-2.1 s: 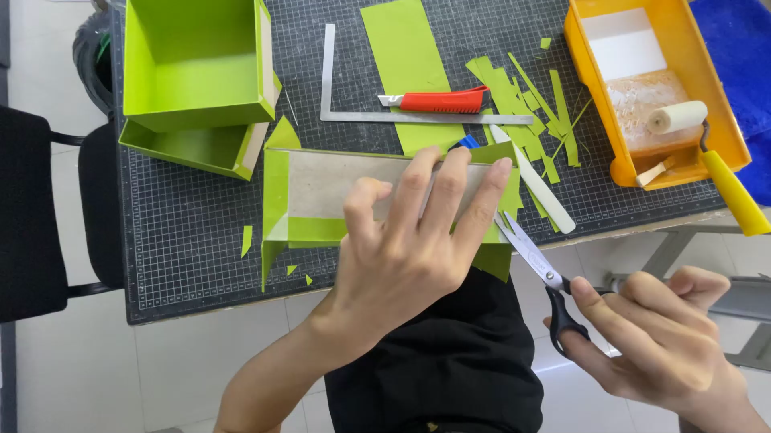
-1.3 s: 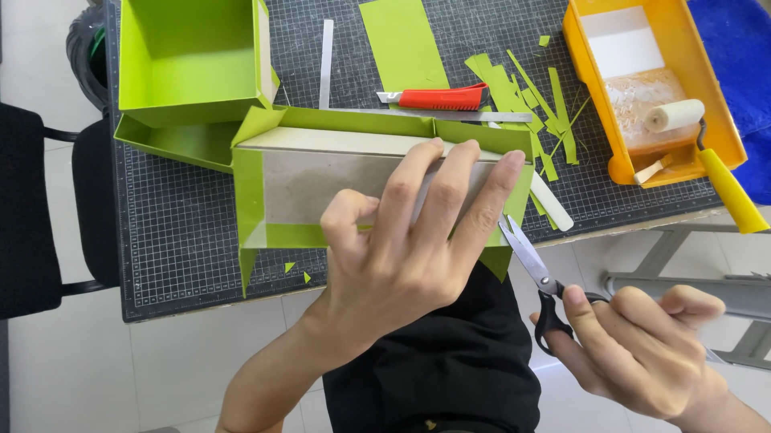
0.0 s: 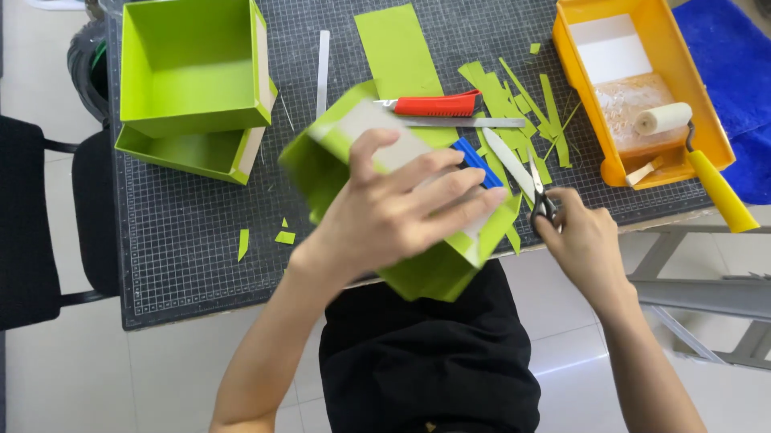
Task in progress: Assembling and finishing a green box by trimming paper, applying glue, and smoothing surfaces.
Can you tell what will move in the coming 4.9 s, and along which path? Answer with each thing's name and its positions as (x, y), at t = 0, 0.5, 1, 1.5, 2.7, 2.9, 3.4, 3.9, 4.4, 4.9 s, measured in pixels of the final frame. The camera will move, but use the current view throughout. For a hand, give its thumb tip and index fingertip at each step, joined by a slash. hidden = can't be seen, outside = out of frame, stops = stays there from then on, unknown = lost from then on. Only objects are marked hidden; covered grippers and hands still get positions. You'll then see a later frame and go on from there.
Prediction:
green paper-wrapped box with loose flaps: (398, 186) (377, 170) stops
black-handled scissors: (540, 196) (539, 171) stops
blue squeegee: (477, 164) (467, 159) (396, 169) (323, 150) (360, 177) (372, 174) (421, 166) (416, 162) stops
left hand: (474, 186)/(500, 195) (414, 184)/(439, 153) (440, 209)/(439, 167) (443, 207)/(429, 155) (449, 194)/(423, 146) (453, 198)/(425, 146) (452, 196)/(425, 143) (449, 196)/(426, 142) (452, 193)/(421, 140) (456, 193)/(420, 140)
right hand: (540, 220)/(548, 196) (474, 182)/(474, 153) (481, 199)/(483, 169) (461, 202)/(454, 180) (463, 206)/(472, 165) (472, 202)/(484, 167) (477, 201)/(509, 164) (471, 203)/(505, 164) (467, 187)/(493, 146) (479, 183)/(470, 165)

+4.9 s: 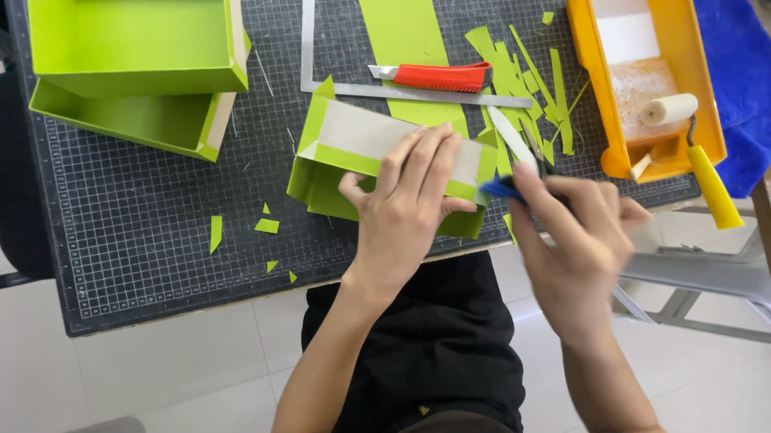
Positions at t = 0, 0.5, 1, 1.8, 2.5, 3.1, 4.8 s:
green paper-wrapped box with loose flaps: (392, 162) (395, 167) (394, 197) (398, 183) (366, 259) (349, 279) hidden
blue squeegee: (506, 189) (491, 138) (278, 121) (531, 129) (589, 110) stops
L-shaped metal ruler: (392, 93) (392, 93) (392, 93) (392, 93) (392, 93) (392, 93) (453, 58)
red utility knife: (435, 77) (435, 77) (435, 77) (435, 77) (435, 77) (435, 77) (493, 23)
long green paper sheet: (406, 41) (406, 41) (406, 41) (406, 41) (406, 41) (406, 41) (444, 71)
pile of green paper scraps: (519, 82) (519, 82) (519, 82) (519, 82) (519, 82) (519, 82) (545, 117)
left hand: (491, 198)/(452, 133) (484, 198)/(456, 131) (484, 210)/(451, 153) (400, 231)/(375, 218) (319, 306)/(282, 242) (291, 332)/(275, 274) unknown
right hand: (517, 187)/(515, 170) (504, 143)/(499, 112) (310, 134)/(257, 96) (526, 148)/(539, 105) (440, 247)/(426, 180) (444, 260)/(424, 165) (428, 100)/(420, 70)

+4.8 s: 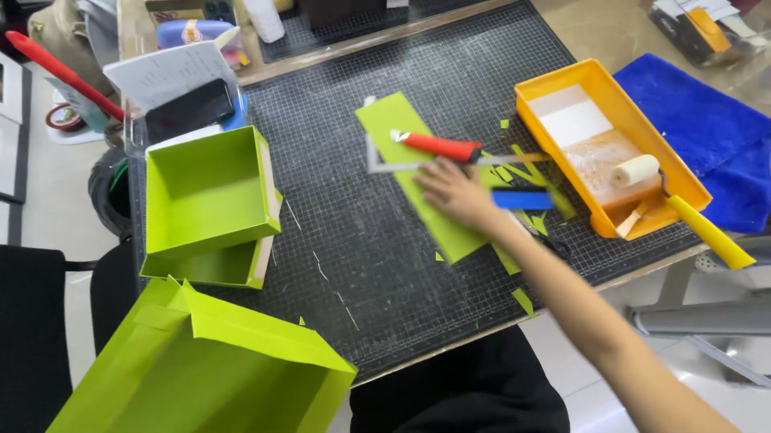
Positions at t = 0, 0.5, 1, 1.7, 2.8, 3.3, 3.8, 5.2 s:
green paper-wrapped box with loose flaps: hidden hidden (286, 273) (332, 202) (340, 199) (339, 192) stops
L-shaped metal ruler: (434, 164) (432, 141) (419, 180) (396, 247) (394, 235) (394, 230) (399, 230) (402, 251)
red utility knife: (438, 146) (492, 102) (492, 102) (492, 102) (492, 102) (492, 102) hidden (462, 248)
long green paper sheet: (422, 178) (449, 160) stops
right hand: (423, 197)/(412, 177) (463, 146)/(458, 143) (443, 127)/(422, 100) (382, 226)/(382, 201) (377, 219)/(368, 182) (374, 216)/(366, 174) unknown

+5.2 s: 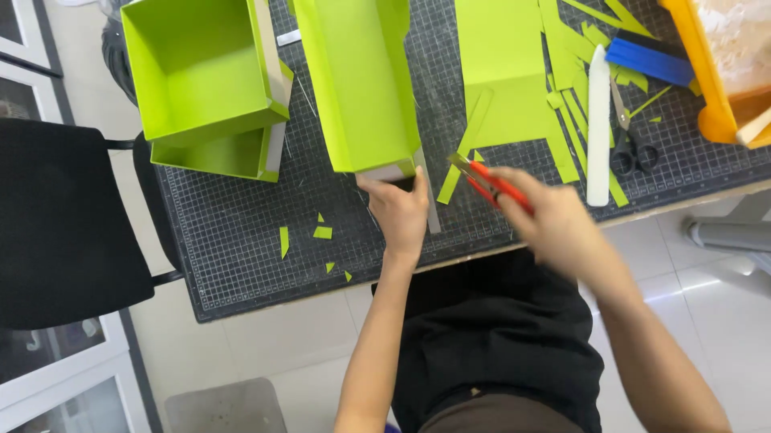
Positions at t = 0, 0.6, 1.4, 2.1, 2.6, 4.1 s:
green paper-wrapped box with loose flaps: (359, 82) (369, 107) (401, 169) (390, 131) (390, 132) (364, 150)
L-shaped metal ruler: (423, 168) (480, 204) (480, 204) (427, 191) (345, 28) (438, 174)
red utility knife: (496, 186) (514, 201) (523, 196) (445, 141) (420, 116) (492, 229)
green paper strip: (465, 147) (581, 89) stops
left hand: (415, 170)/(359, 161) (413, 202)/(357, 189) (457, 242)/(344, 283) (426, 213)/(375, 201) (435, 211)/(381, 197) (442, 232)/(361, 225)
right hand: (505, 205)/(489, 179) (444, 235)/(461, 200) (467, 220)/(486, 173) (436, 161)/(451, 118) (434, 167)/(430, 107) (439, 251)/(455, 223)

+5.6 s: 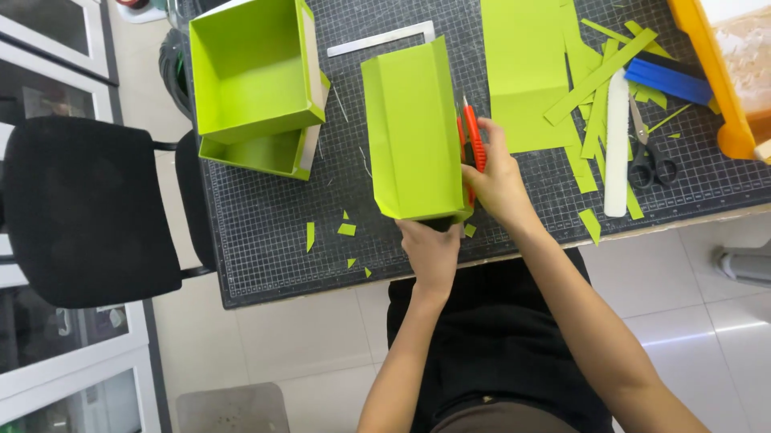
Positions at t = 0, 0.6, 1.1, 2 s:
green paper-wrapped box with loose flaps: (416, 132) (418, 130) (418, 130) (397, 153)
L-shaped metal ruler: (392, 36) (368, 44) (391, 40) (443, 139)
red utility knife: (473, 147) (490, 192) (506, 233) (595, 179)
left hand: (450, 221)/(395, 202) (454, 218)/(389, 194) (456, 214)/(396, 203) (434, 225)/(375, 213)
right hand: (463, 170)/(474, 126) (453, 191)/(454, 148) (512, 253)/(498, 221) (581, 209)/(599, 175)

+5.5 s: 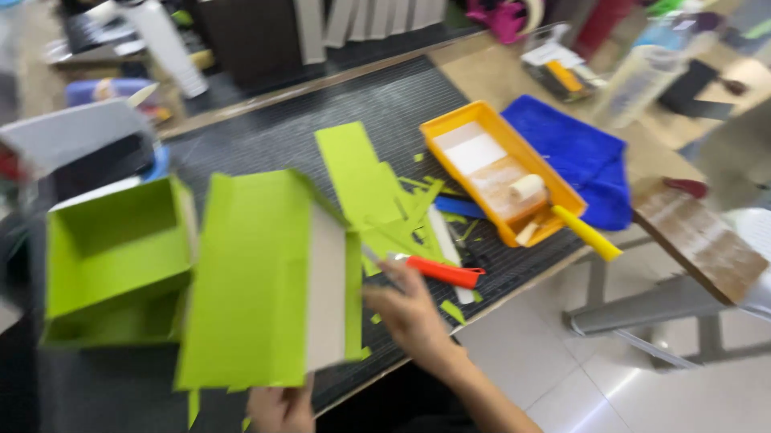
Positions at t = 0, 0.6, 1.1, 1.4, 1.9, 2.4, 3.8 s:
green paper-wrapped box with loose flaps: hidden (288, 277) (274, 280) (265, 283) (268, 273) (269, 271) (271, 285)
L-shaped metal ruler: (373, 256) (357, 247) (344, 270) (322, 282) (319, 288) (332, 335) (253, 204)
red utility knife: (440, 272) (440, 272) (440, 272) (440, 272) (440, 272) (440, 272) (311, 255)
right hand: (376, 303)/(365, 297) (408, 305)/(400, 277) (367, 321)/(361, 292) (333, 319)/(332, 288) (329, 312)/(315, 287) (330, 303)/(314, 289) (313, 286)/(308, 249)

